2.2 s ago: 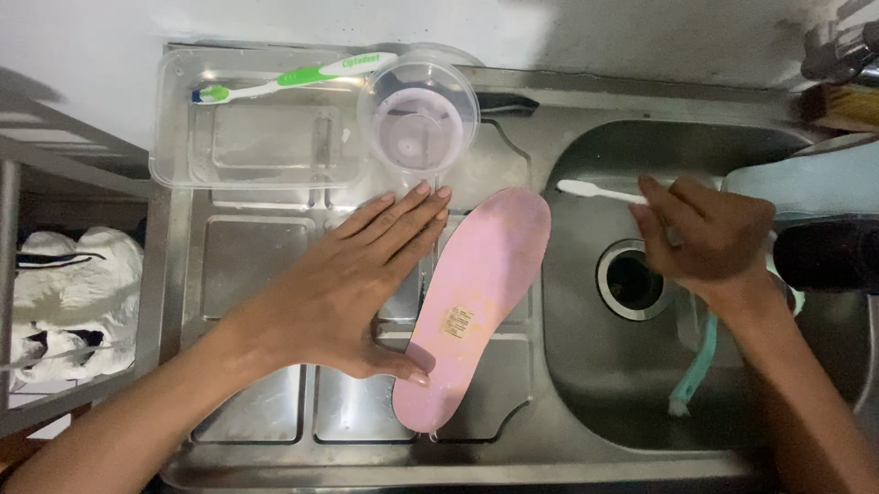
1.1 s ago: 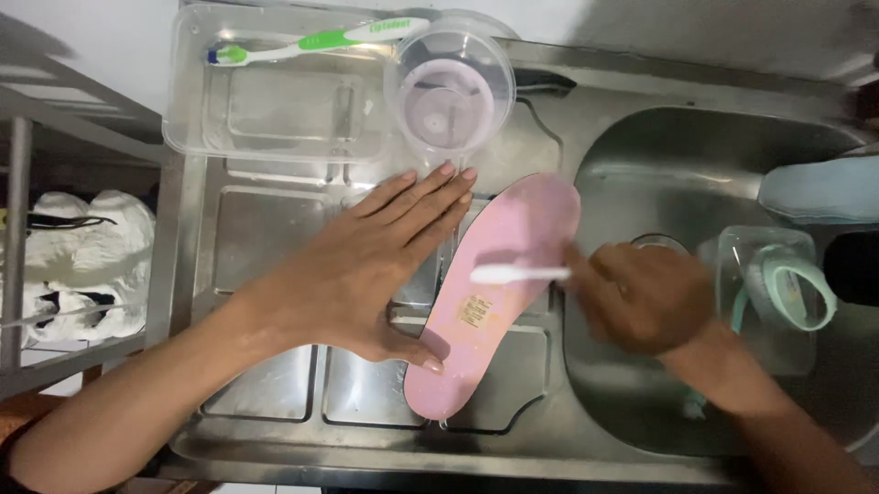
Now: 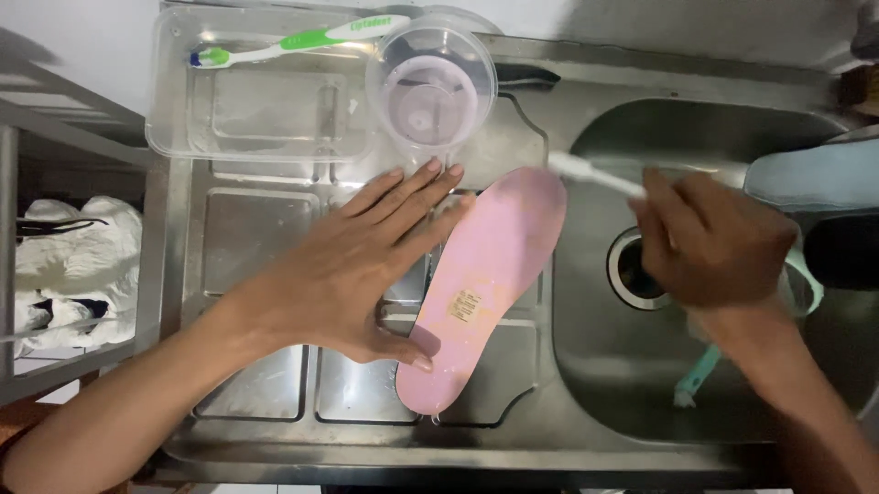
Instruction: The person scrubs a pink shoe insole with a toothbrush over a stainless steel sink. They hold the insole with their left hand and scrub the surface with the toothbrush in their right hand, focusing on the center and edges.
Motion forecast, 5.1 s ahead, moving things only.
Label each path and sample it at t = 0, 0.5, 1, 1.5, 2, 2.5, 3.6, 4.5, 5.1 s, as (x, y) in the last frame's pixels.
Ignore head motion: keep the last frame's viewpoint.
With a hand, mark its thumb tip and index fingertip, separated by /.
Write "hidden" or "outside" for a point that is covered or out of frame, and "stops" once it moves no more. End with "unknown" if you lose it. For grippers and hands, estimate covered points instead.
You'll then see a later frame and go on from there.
pink shoe insole: (478, 287) (482, 286) (498, 264) stops
white toothbrush with teal grip: (639, 191) (533, 353) (559, 310) (571, 279) (586, 257) (558, 290) (608, 252) (626, 239) (572, 280)
left hand: (443, 368)/(472, 200) (390, 436)/(493, 241) (421, 383)/(495, 239) (450, 400)/(498, 232) (453, 401)/(497, 232) (447, 401)/(497, 232) stops
right hand: (638, 192)/(646, 176) (553, 359)/(523, 337) (552, 296)/(567, 302) (574, 276)/(550, 255) (595, 254)/(571, 231) (564, 291)/(537, 272) (618, 245)/(602, 224) (635, 231)/(619, 216) (585, 275)/(607, 286)

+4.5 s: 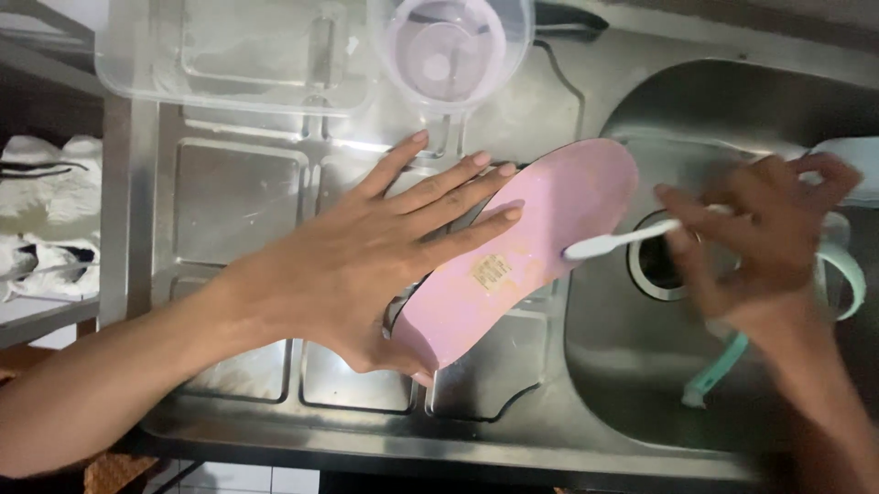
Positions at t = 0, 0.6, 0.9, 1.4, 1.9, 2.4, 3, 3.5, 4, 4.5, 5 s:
pink shoe insole: (514, 252) (514, 253) (515, 252) (515, 252) (515, 253) (542, 236) stops
white toothbrush with teal grip: (662, 228) (595, 271) (667, 223) (629, 253) (540, 328) (564, 297) (583, 302) (589, 272) (542, 283) (585, 220) (619, 180)
left hand: (433, 388)/(517, 214) (437, 394)/(519, 216) (438, 393)/(519, 214) (437, 395)/(520, 212) (425, 396)/(520, 213) (462, 372)/(523, 210) (464, 369)/(527, 212) (464, 373)/(529, 214) (460, 379)/(528, 214) (473, 351)/(525, 185) (479, 351)/(516, 178)
right hand: (675, 220)/(657, 201) (610, 267)/(634, 281) (663, 225)/(651, 218) (636, 255)/(617, 231) (529, 344)/(520, 306) (573, 294)/(546, 279) (597, 308)/(569, 294) (599, 270)/(574, 246) (556, 288)/(533, 266) (599, 235)/(571, 206) (628, 174)/(606, 159)

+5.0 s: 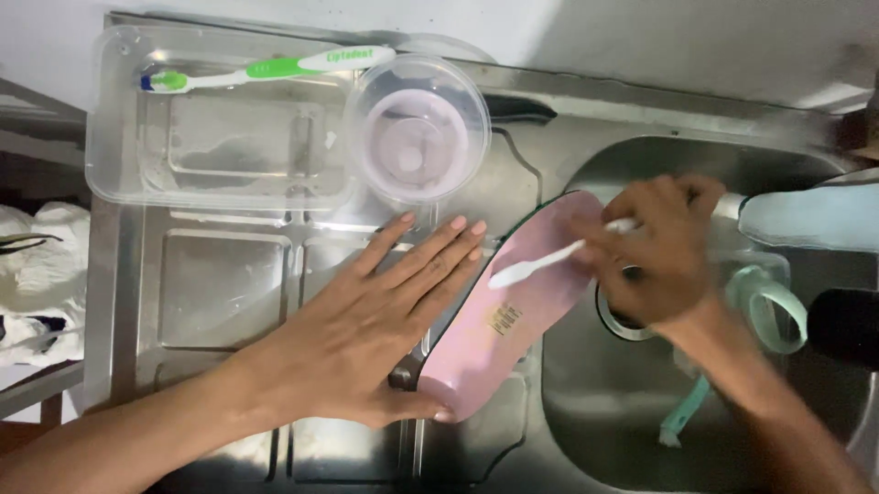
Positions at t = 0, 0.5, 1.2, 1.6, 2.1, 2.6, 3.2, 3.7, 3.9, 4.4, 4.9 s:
pink shoe insole: (514, 302) (507, 297) (511, 302) (519, 303) (481, 338) stops
white toothbrush with teal grip: (577, 247) (497, 346) (592, 252) (656, 181) (605, 253) (528, 304) (575, 250) (570, 259) (555, 265) (556, 300) (577, 262)
left hand: (459, 415)/(483, 255) (448, 448)/(479, 256) (444, 430)/(500, 276) (437, 434)/(498, 276) (419, 486)/(480, 256) (444, 429)/(472, 252) stops
right hand: (584, 244)/(564, 226) (487, 361)/(478, 322) (608, 231)/(588, 253) (668, 189)/(647, 167) (587, 277)/(573, 221) (531, 315)/(521, 272) (584, 254)/(596, 243) (578, 263)/(562, 235) (563, 277)/(579, 273) (565, 312)/(554, 278) (588, 255)/(575, 243)

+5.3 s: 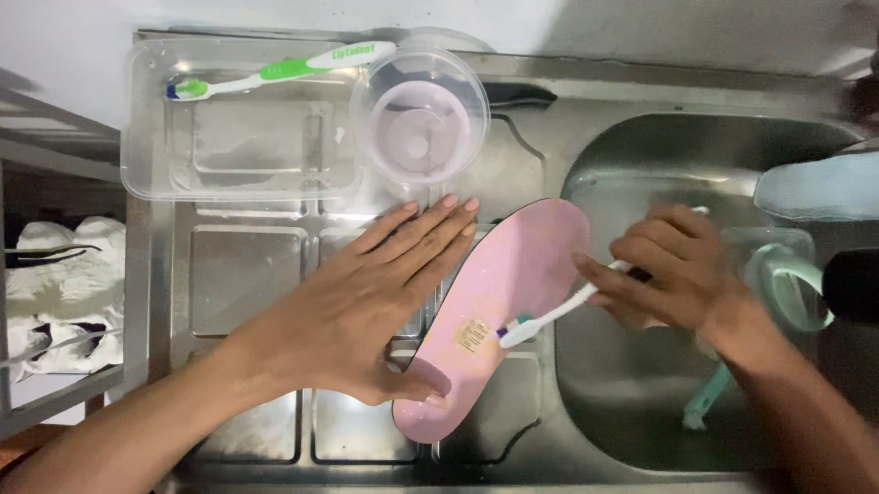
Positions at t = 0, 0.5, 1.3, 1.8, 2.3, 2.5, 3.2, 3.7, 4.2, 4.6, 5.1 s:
white toothbrush with teal grip: (589, 290) (586, 266) (537, 342) (534, 346) (581, 306) (631, 258) (591, 289) (551, 291) (556, 261) (540, 281) (507, 329)
left hand: (460, 401)/(476, 231) (458, 396)/(500, 247) (463, 397)/(500, 247) (462, 396)/(499, 246) (463, 398)/(499, 246) (458, 393)/(498, 248) (459, 402)/(497, 246) (460, 397)/(486, 237) (457, 397)/(476, 233) (454, 398)/(474, 234) (431, 433)/(480, 244)
right hand: (590, 294)/(579, 262) (595, 261)/(575, 246) (536, 350)/(525, 314) (536, 347)/(520, 325) (587, 306)/(568, 284) (633, 271)/(625, 228) (586, 301)/(581, 263) (554, 302)/(546, 266) (565, 273)/(603, 271) (551, 292)/(543, 264) (504, 341)/(508, 305)

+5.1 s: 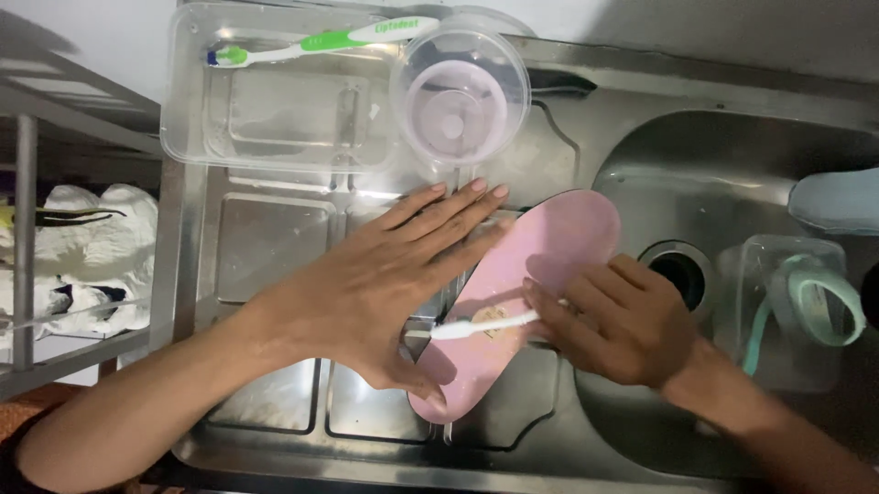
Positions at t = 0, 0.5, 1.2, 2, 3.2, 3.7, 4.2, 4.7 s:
white toothbrush with teal grip: (529, 317) (597, 277) (545, 330) (516, 398) (557, 348) (541, 371) (522, 360) (554, 349)
left hand: (446, 415)/(510, 228) (425, 417)/(510, 232) (433, 408)/(503, 232) (411, 438)/(510, 239) (429, 425)/(519, 259) (426, 434)/(515, 259) (422, 429)/(512, 264) (420, 428)/(514, 265)
right hand: (525, 329)/(532, 294) (626, 291)/(607, 261) (566, 341)/(551, 308) (535, 403)/(516, 367) (564, 354)/(552, 317) (554, 366)/(531, 340) (552, 364)/(518, 338) (564, 348)/(551, 324)

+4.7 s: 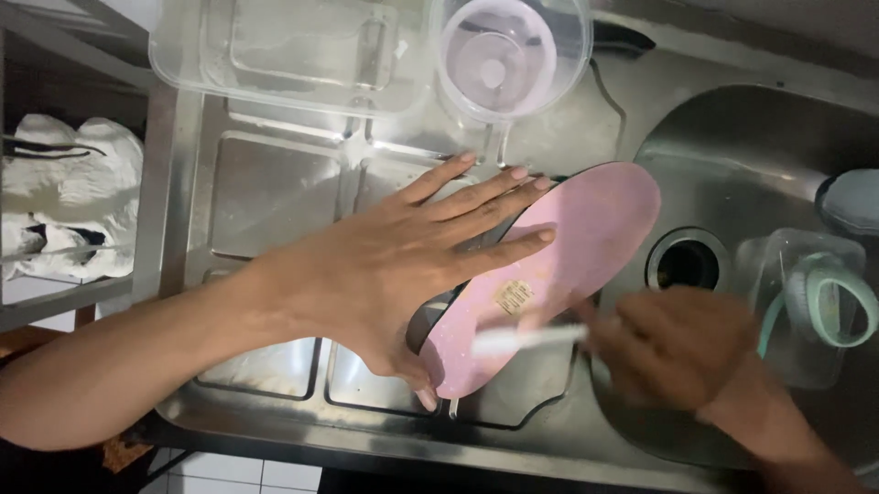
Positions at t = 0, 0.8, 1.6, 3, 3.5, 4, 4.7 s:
white toothbrush with teal grip: (577, 332) (571, 318) (534, 375) (566, 320) (545, 374) (583, 319) (586, 314)
right hand: (588, 332)/(575, 306) (583, 320)/(563, 291) (551, 380)/(521, 346) (567, 331)/(567, 285) (535, 383)/(532, 339) (580, 330)/(584, 283) (576, 324)/(582, 276)

